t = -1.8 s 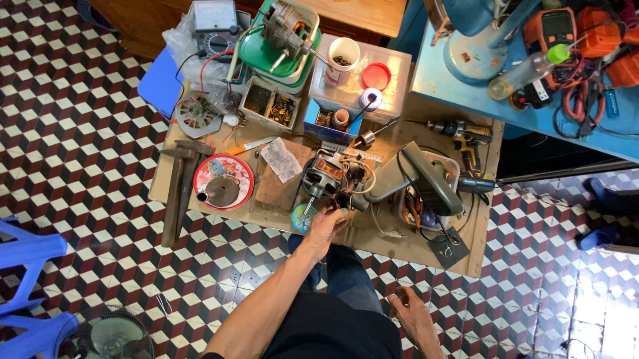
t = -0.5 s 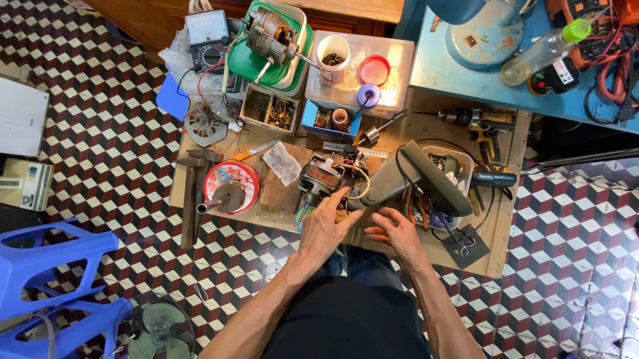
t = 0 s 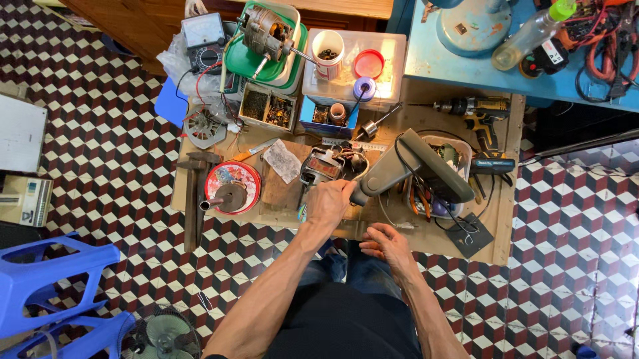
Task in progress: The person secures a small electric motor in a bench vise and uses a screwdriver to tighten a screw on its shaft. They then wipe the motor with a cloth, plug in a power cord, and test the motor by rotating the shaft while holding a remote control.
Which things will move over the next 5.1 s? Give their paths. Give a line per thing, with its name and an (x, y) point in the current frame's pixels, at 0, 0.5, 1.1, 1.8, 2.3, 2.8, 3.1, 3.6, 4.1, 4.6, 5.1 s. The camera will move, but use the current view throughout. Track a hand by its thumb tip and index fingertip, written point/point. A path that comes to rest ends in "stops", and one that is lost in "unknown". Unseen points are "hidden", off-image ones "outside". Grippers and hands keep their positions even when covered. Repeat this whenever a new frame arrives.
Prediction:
power cord with plug: (387, 214) (387, 214) (387, 214) (387, 214) (383, 209) (388, 212) (383, 211) (384, 212) (399, 221) (399, 221) (391, 220)
small black wired switch: hidden hidden hidden hidden hidden hidden hidden hidden (347, 195) (353, 205) (359, 214)
left hand: (355, 183)/(348, 189) (363, 181)/(347, 188) (371, 195)/(363, 169) (330, 183)/(300, 158) (331, 182)/(302, 158) (334, 182)/(301, 155) (335, 181)/(302, 154) (336, 181)/(302, 155) (331, 184)/(300, 155) stops
right hand: (371, 228)/(368, 226) (372, 217)/(372, 213) (379, 166)/(382, 156) (367, 164)/(371, 154) (360, 171)/(364, 175) (361, 167)/(367, 171) (365, 167)/(363, 173) (375, 174)/(372, 175) (353, 190)/(348, 171) (353, 182)/(362, 175) (356, 223)/(371, 203)

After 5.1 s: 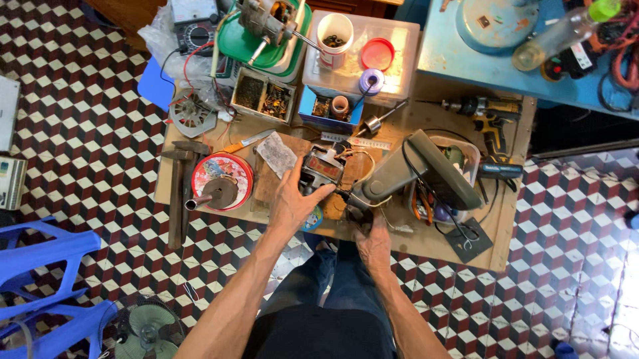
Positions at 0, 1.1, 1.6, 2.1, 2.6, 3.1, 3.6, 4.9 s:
gray fan stand with base: (411, 167) (413, 164) (410, 165) (405, 161) (421, 154) (420, 157) (414, 163) (405, 151)
power cord with plug: (391, 223) (415, 246) (449, 248) (436, 247) (468, 211) (635, 198) (631, 296) (555, 203)
left hand: (331, 188)/(299, 156) (427, 207)/(406, 193) (417, 158)/(418, 163) (450, 161)/(435, 171) (455, 155)/(445, 163) (456, 157)/(448, 165) (442, 164)/(433, 178) (496, 196)/(496, 191)
right hand: (354, 224)/(370, 204) (411, 259)/(414, 262) (451, 271)/(447, 278) (436, 259)/(434, 265) (468, 207)/(457, 211) outside outside (593, 225)/(564, 220)

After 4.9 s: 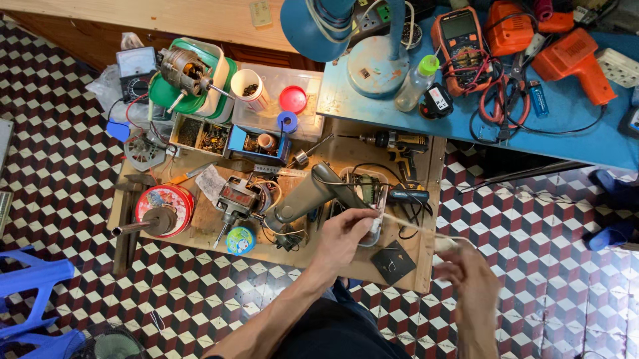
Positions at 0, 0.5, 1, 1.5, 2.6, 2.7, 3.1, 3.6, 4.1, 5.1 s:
gray fan stand with base: (316, 191) (316, 191) (316, 191) (316, 191) (316, 191) (316, 191) (313, 176) (313, 177) (299, 179) (314, 180)
power cord with plug: (414, 227) (398, 222) (398, 222) (398, 222) (357, 183) (353, 170) (350, 164) (345, 159) (343, 162) (335, 188)
white wiping cloth: hidden (388, 231) (405, 225) (327, 180) (321, 207) (324, 185) (347, 190) (340, 185) (329, 156) (319, 165)
left hand: (371, 222)/(377, 218) (371, 245)/(361, 220) (368, 230)/(378, 222) (300, 202)/(312, 203) (316, 214)/(307, 207) (317, 193)/(307, 183) (372, 204)/(352, 182) (365, 191)/(345, 175) (330, 171)/(318, 159) (310, 153)/(311, 160)
right hand: (466, 247)/(453, 243) (396, 248)/(392, 237) (377, 246)/(374, 236) (343, 196)/(342, 173) (362, 178)/(362, 171) (358, 169)/(357, 165) (357, 163)/(350, 164) (355, 161)/(349, 165) (357, 164)/(351, 165) (353, 193)/(356, 193)

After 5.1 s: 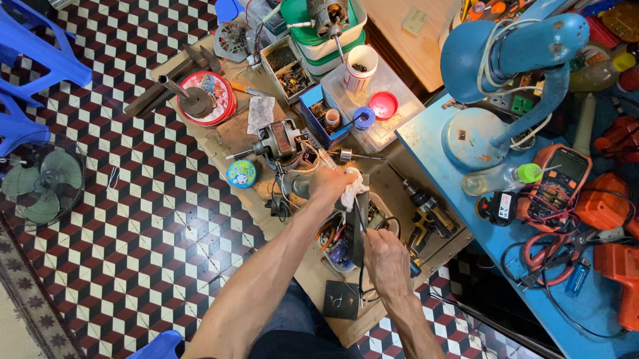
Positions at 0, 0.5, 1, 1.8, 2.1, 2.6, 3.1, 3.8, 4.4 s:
power cord with plug: (363, 227) (372, 266) stops
white wiping cloth: (352, 188) (354, 177) (325, 236) (311, 184) (305, 185) (351, 250) (363, 234) (345, 222) (334, 245)
small black wired switch: (279, 207) (279, 207) (279, 207) (282, 194) (285, 202) (280, 211) (282, 212) (286, 206) (280, 216)
left hand: (358, 175)/(353, 181) (356, 160)/(352, 155) (322, 236)/(329, 237) (292, 191)/(295, 187) (293, 199)/(293, 201) (290, 202)/(291, 201) (291, 200)/(293, 200) (296, 182)/(294, 181) (301, 227)/(302, 214)
right hand: (366, 239)/(368, 241) (414, 203)/(425, 191) (329, 256)/(325, 230) (312, 201)/(312, 186) (299, 200)/(305, 186) (346, 261)/(355, 253) (364, 249)/(371, 240) (356, 240)/(353, 227) (338, 240)/(338, 237)

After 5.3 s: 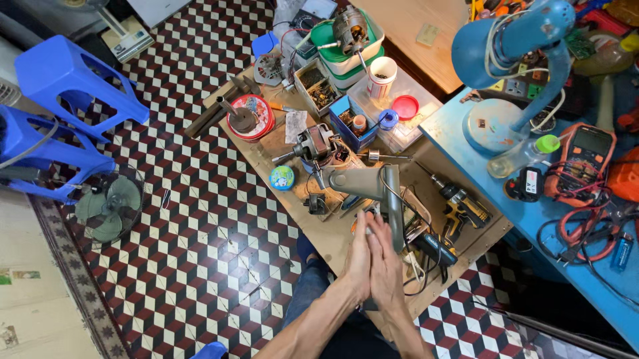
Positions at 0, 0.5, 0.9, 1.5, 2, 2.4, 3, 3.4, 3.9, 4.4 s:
power cord with plug: (416, 272) (416, 272) (416, 290) outside (576, 337) outside outside (579, 333) (562, 342) (565, 358)
white wiping cloth: (367, 230) (402, 255) (437, 281) (514, 336) (547, 259) hidden hidden hidden hidden hidden
left hand: (362, 218)/(380, 212) (369, 207)/(368, 193) (383, 274)/(389, 288) (556, 327)/(555, 355) (600, 292)/(619, 294) (429, 311)/(399, 309) (549, 339)/(550, 329) outside outside outside
right hand: (378, 235)/(373, 217) (384, 230)/(377, 210) (412, 293)/(423, 284) outside outside outside outside outside outside outside

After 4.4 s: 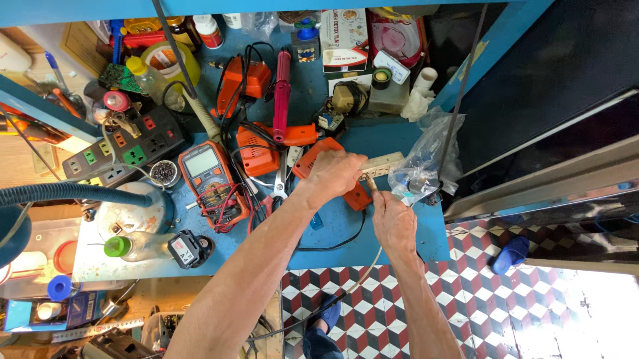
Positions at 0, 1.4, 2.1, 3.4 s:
power cord with plug: (369, 267) (371, 221) stops
white wiping cloth: hidden (245, 289) hidden outside
cream power strip: (380, 166) (337, 173) hidden hidden
left hand: (358, 175)/(363, 163) (233, 281)/(253, 267) outside/(165, 334) outside
right hand: (377, 193)/(377, 200) (242, 295)/(234, 273) outside outside

